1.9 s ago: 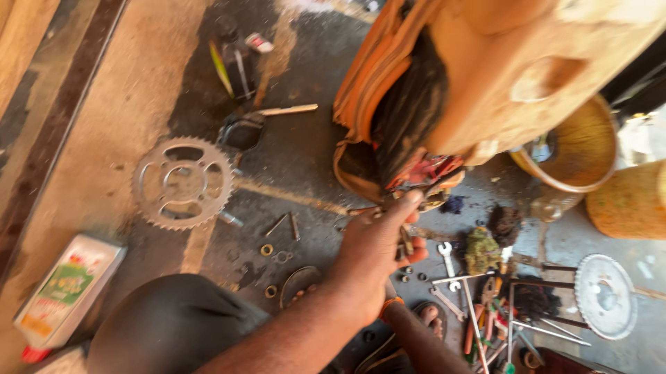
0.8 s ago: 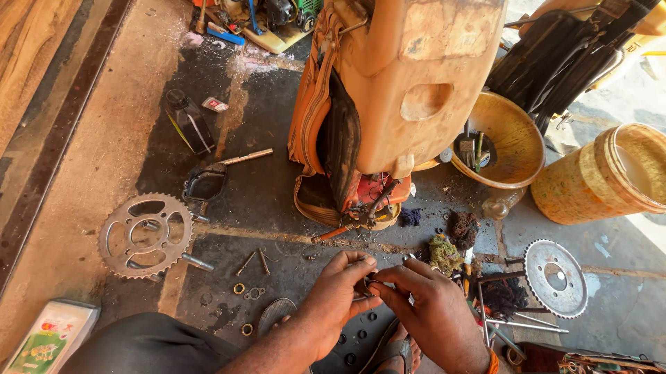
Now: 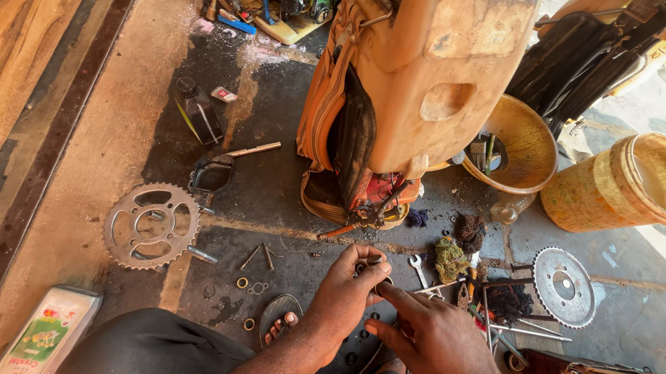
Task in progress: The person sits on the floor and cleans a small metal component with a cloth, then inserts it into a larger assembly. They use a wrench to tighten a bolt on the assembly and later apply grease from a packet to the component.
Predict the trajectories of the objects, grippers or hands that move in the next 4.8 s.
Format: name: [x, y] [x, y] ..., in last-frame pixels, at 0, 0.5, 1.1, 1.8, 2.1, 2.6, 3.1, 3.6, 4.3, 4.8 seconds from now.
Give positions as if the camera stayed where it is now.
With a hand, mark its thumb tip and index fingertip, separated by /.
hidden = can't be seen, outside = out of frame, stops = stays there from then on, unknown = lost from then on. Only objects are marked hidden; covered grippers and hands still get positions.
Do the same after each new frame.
brass flanged pump housing: [375, 278] [378, 281] [375, 282] [371, 285] [378, 286] [378, 289] [376, 287] [382, 280] [380, 287] [382, 293]
small seal ring: hidden hidden [409, 282] [416, 282] [419, 281] [425, 281] hidden hidden hidden [415, 279]
left hand: [384, 263]/[382, 261] [381, 262]/[381, 264] [379, 261]/[377, 263] [381, 266]/[381, 268] [384, 266]/[382, 267] [382, 269]/[380, 269] [385, 268]/[384, 270] [399, 286]/[387, 271] [381, 265]/[380, 268] [384, 271]/[380, 274]
right hand: [371, 330]/[376, 286] [425, 275]/[410, 277] [417, 280]/[408, 280] [388, 305]/[387, 292] [405, 291]/[402, 285] [435, 277]/[419, 269] [391, 296]/[396, 289] [394, 299]/[397, 292] [432, 288]/[417, 274] [419, 284]/[415, 276]

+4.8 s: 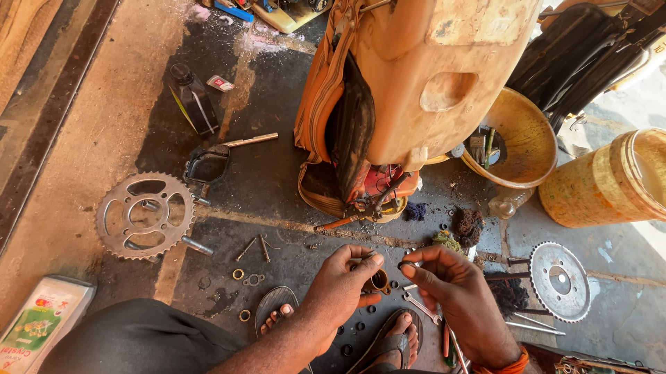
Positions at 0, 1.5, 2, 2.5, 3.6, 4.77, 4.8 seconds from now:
brass flanged pump housing: [376, 278] [374, 273] [392, 275] [283, 212] [295, 163] [416, 261] [417, 261]
small seal ring: [407, 266] [384, 279] hidden hidden hidden hidden hidden
thin brass ring: [238, 273] [238, 273] [238, 273] [238, 273] hidden [437, 246] [436, 247]
left hand: [377, 258]/[374, 261] [383, 260]/[379, 257] [373, 237]/[381, 256] [265, 166]/[290, 198] [272, 129]/[292, 147] [403, 232]/[410, 254] [404, 232]/[410, 254]
right hand: [411, 270]/[408, 263] [393, 275]/[391, 272] [388, 296]/[384, 255] [330, 243]/[332, 237] [310, 259]/[296, 255] [465, 265]/[444, 262] [461, 266]/[442, 262]

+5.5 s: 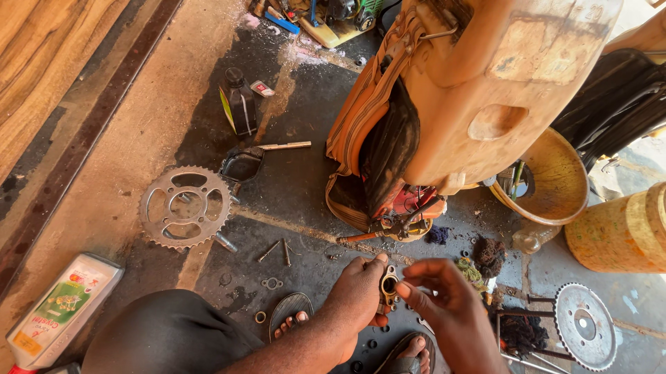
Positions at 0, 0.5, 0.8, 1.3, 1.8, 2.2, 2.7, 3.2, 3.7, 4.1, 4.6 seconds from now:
brass flanged pump housing: [388, 287] [348, 234] [327, 202] [341, 197] [373, 236] [407, 300] [428, 310] [443, 320] [454, 309] [449, 314] [368, 199]
brass bushing: [260, 317] hidden hidden hidden [340, 343] [458, 321] [447, 313] [455, 323] hidden hidden hidden
left hand: [380, 257]/[387, 280] [334, 206]/[347, 224] [310, 176]/[326, 193] [323, 169]/[340, 187] [356, 207]/[371, 223] [398, 270]/[406, 290] [420, 275]/[427, 296] [443, 275]/[459, 292] [465, 291]/[466, 310] [460, 298]/[469, 314] [364, 177]/[376, 203]
right hand: [401, 289]/[409, 273] [303, 306]/[307, 297] [249, 306]/[251, 295] [296, 290]/[287, 287] [360, 335]/[341, 332] [456, 344]/[458, 330] [446, 331]/[446, 316] [473, 310]/[441, 277] [493, 309]/[445, 273] [476, 311]/[438, 290] [388, 277]/[384, 262]

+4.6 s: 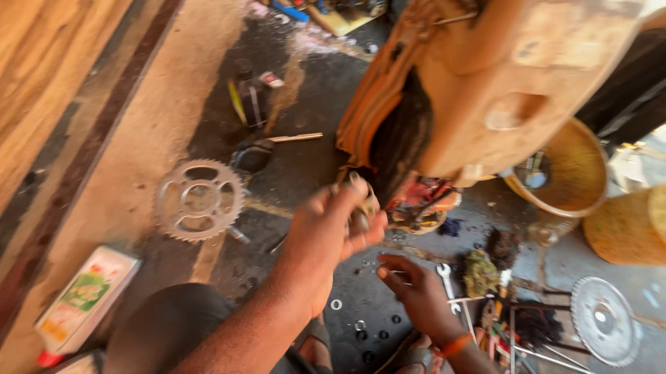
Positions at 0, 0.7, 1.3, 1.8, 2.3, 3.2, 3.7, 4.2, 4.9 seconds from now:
brass flanged pump housing: [359, 205] [340, 137] [415, 243] [472, 306] [451, 296] [463, 321] [467, 316] [444, 264] [424, 281]
thin oval gasket: hidden hidden [440, 253] [451, 274] hidden hidden hidden hidden hidden
left hand: [354, 186]/[366, 208] [333, 115]/[347, 132] [422, 228]/[416, 233] [488, 294]/[474, 296] [460, 270]/[452, 293] [531, 324]/[479, 290] [510, 279]/[478, 280] [470, 257]/[471, 254] [444, 304]/[436, 249]
right hand: [383, 271]/[381, 257] [286, 263]/[290, 257] [465, 255]/[452, 250] [499, 297]/[488, 285] [459, 323]/[481, 265] [443, 350]/[476, 290] [446, 338]/[479, 279] [455, 299]/[477, 249] [444, 317]/[444, 264]

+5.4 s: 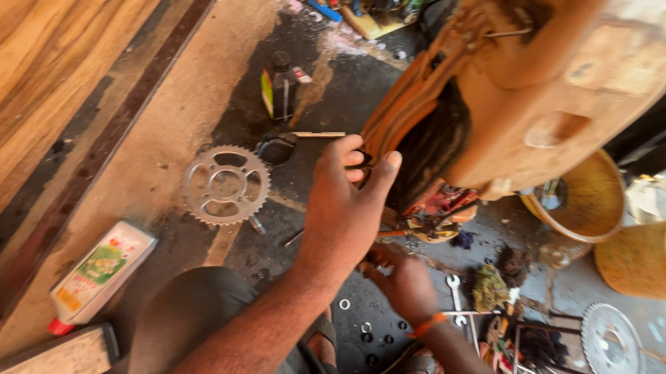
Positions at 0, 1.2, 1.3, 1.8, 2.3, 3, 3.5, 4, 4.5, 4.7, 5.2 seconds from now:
left hand: [395, 163]/[356, 143] [405, 155]/[394, 155] [418, 170]/[406, 170] [434, 212]/[431, 222] [338, 235]/[314, 186] [269, 332]/[236, 286] [338, 295]/[313, 238] [384, 258]/[360, 223] [388, 237]/[361, 203] [383, 228]/[352, 198] [380, 218]/[349, 195]
right hand: [365, 269]/[372, 251] outside/[446, 349] outside outside/[453, 359] outside/[639, 362] outside outside/[528, 337] [368, 334]/[367, 309] [327, 289]/[333, 277] [312, 275]/[316, 265] [328, 252]/[315, 249]

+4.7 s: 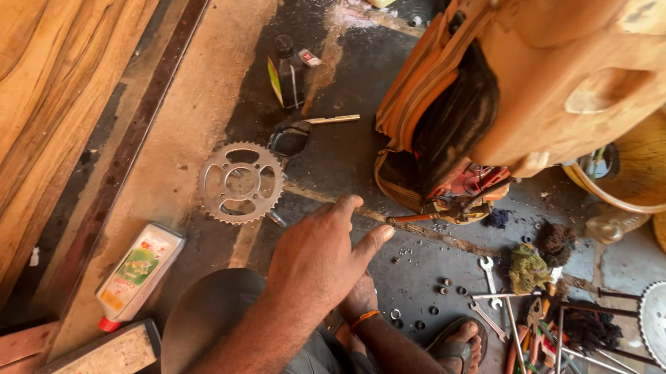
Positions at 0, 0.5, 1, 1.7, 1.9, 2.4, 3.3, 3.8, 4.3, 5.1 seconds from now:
brass flanged pump housing: hidden hidden hidden outside outside outside outside [498, 312] [504, 304] [487, 307]
small cylindrical metal valve: [445, 282] [445, 282] [445, 282] hidden hidden hidden hidden hidden [493, 247] hidden
left hand: [389, 233]/[354, 199] [386, 221]/[352, 194] [398, 224]/[365, 194] outside/[531, 355] outside/[572, 358] [530, 357]/[532, 335] [527, 327]/[518, 351] [475, 260]/[481, 293] [477, 252]/[490, 292] [458, 252]/[477, 287]
right hand: [327, 274]/[331, 263] [342, 249]/[329, 246] [339, 250]/[333, 248] outside outside outside/[537, 340] [582, 366]/[565, 320] [449, 287]/[462, 276] [543, 260]/[520, 258] [464, 337]/[494, 296]

